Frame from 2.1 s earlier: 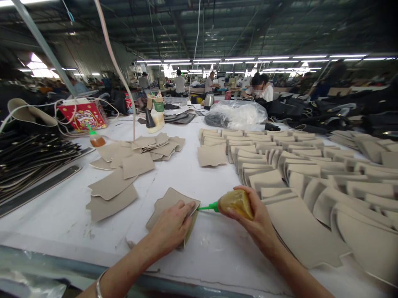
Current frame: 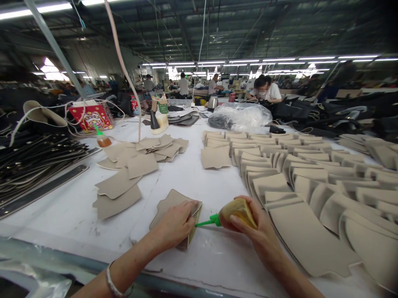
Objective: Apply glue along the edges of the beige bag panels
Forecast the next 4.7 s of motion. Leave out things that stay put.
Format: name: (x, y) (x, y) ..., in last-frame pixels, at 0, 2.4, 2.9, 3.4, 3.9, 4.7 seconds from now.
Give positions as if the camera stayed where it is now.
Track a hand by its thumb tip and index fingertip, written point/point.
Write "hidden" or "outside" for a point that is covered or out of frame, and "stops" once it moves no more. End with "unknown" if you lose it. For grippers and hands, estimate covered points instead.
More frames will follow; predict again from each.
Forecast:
amber glue bottle with green nozzle: (236, 215) hidden hidden hidden (274, 190) (246, 201)
beige bag panel: (176, 217) (222, 163) (221, 171) stops
beige bag panel: (142, 165) (142, 165) (143, 163) (179, 207) (181, 207) (175, 213)
left hand: (190, 217)/(200, 205) (217, 164)/(204, 155) (145, 173)/(142, 171) (186, 229)/(184, 222) (187, 228)/(188, 217) (186, 218)/(198, 201)

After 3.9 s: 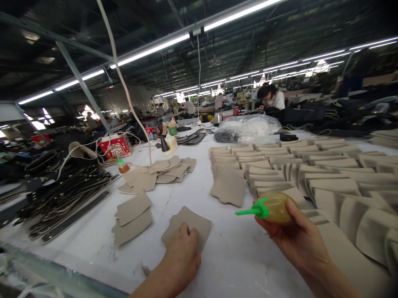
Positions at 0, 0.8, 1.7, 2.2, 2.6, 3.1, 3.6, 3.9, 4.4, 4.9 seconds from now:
amber glue bottle with green nozzle: (275, 209) (247, 222) (230, 225) (234, 228) (235, 231) (234, 232) (232, 250) (232, 252) (234, 251) (237, 240)
beige bag panel: (187, 230) (182, 237) (178, 238) stops
left hand: (194, 254)/(196, 241) (192, 242)/(205, 223) (193, 241)/(204, 232) (193, 242)/(204, 231) (193, 241)/(205, 232) (193, 241)/(203, 228) stops
right hand: (283, 200)/(271, 193) (244, 223)/(249, 205) (222, 229)/(229, 208) (226, 228)/(235, 211) (228, 231)/(236, 213) (228, 234)/(236, 218) (226, 247)/(233, 229) (227, 252)/(234, 233) (227, 255)/(234, 234) (231, 245)/(239, 225)

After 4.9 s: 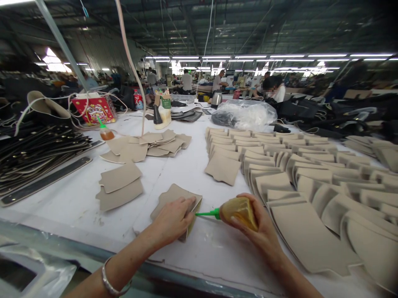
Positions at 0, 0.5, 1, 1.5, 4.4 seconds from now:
amber glue bottle with green nozzle: (237, 213) (234, 212) (237, 205) (236, 210) hidden
beige bag panel: (177, 209) (177, 210) (177, 209) (177, 209) (221, 174)
beige bag panel: (121, 176) (121, 176) (121, 176) (121, 176) (169, 183)
left hand: (191, 210)/(197, 199) (191, 210)/(196, 200) (191, 210)/(197, 200) (190, 210)/(197, 199) (157, 196)/(172, 180)
right hand: (232, 217)/(239, 200) (229, 211)/(235, 194) (231, 205)/(239, 189) (231, 211)/(238, 197) unknown

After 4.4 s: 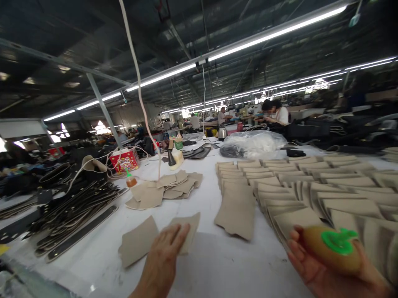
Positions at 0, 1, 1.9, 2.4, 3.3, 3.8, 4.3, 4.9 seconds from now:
amber glue bottle with green nozzle: hidden (295, 259) (250, 265) (253, 262) (258, 259) (254, 282) (255, 286) (258, 295)
beige bag panel: (182, 232) (198, 268) (190, 264) (190, 264) (190, 267) (191, 269) stops
left hand: (171, 249)/(185, 228) (211, 279)/(214, 272) (211, 267)/(215, 250) (210, 266)/(221, 258) (211, 267)/(219, 262) (209, 267)/(219, 258) (209, 266)/(217, 253) (208, 267)/(216, 253)

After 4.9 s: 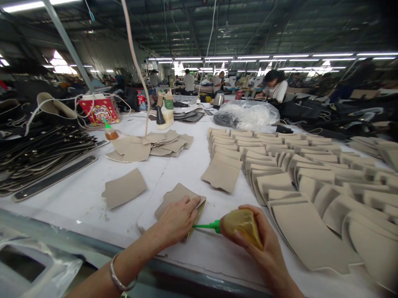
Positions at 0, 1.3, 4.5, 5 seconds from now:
amber glue bottle with green nozzle: (239, 227) (243, 204) hidden hidden
beige bag panel: (180, 210) (180, 209) (235, 176) (235, 176)
left hand: (195, 208)/(202, 199) (195, 207)/(202, 201) (219, 193)/(215, 168) (131, 188)/(135, 184)
right hand: (234, 231)/(241, 213) (236, 205)/(245, 192) unknown

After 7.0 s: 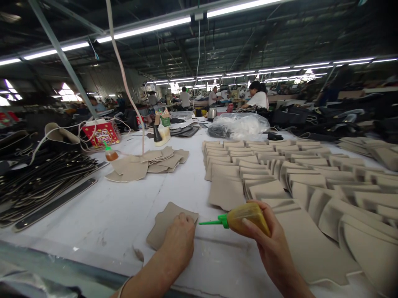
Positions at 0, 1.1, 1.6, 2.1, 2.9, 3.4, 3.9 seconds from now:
amber glue bottle with green nozzle: (246, 220) (223, 220) (226, 215) (222, 228) (222, 236) (223, 242) (225, 235)
left hand: (183, 236)/(190, 228) (186, 226)/(197, 217) (187, 226)/(197, 216) (185, 228)/(196, 218) (186, 230)/(194, 217) stops
right hand: (245, 217)/(250, 204) (215, 222)/(221, 203) (220, 219)/(226, 201) (217, 225)/(223, 208) (216, 242)/(223, 220) (217, 246)/(224, 221) (219, 242)/(226, 218)

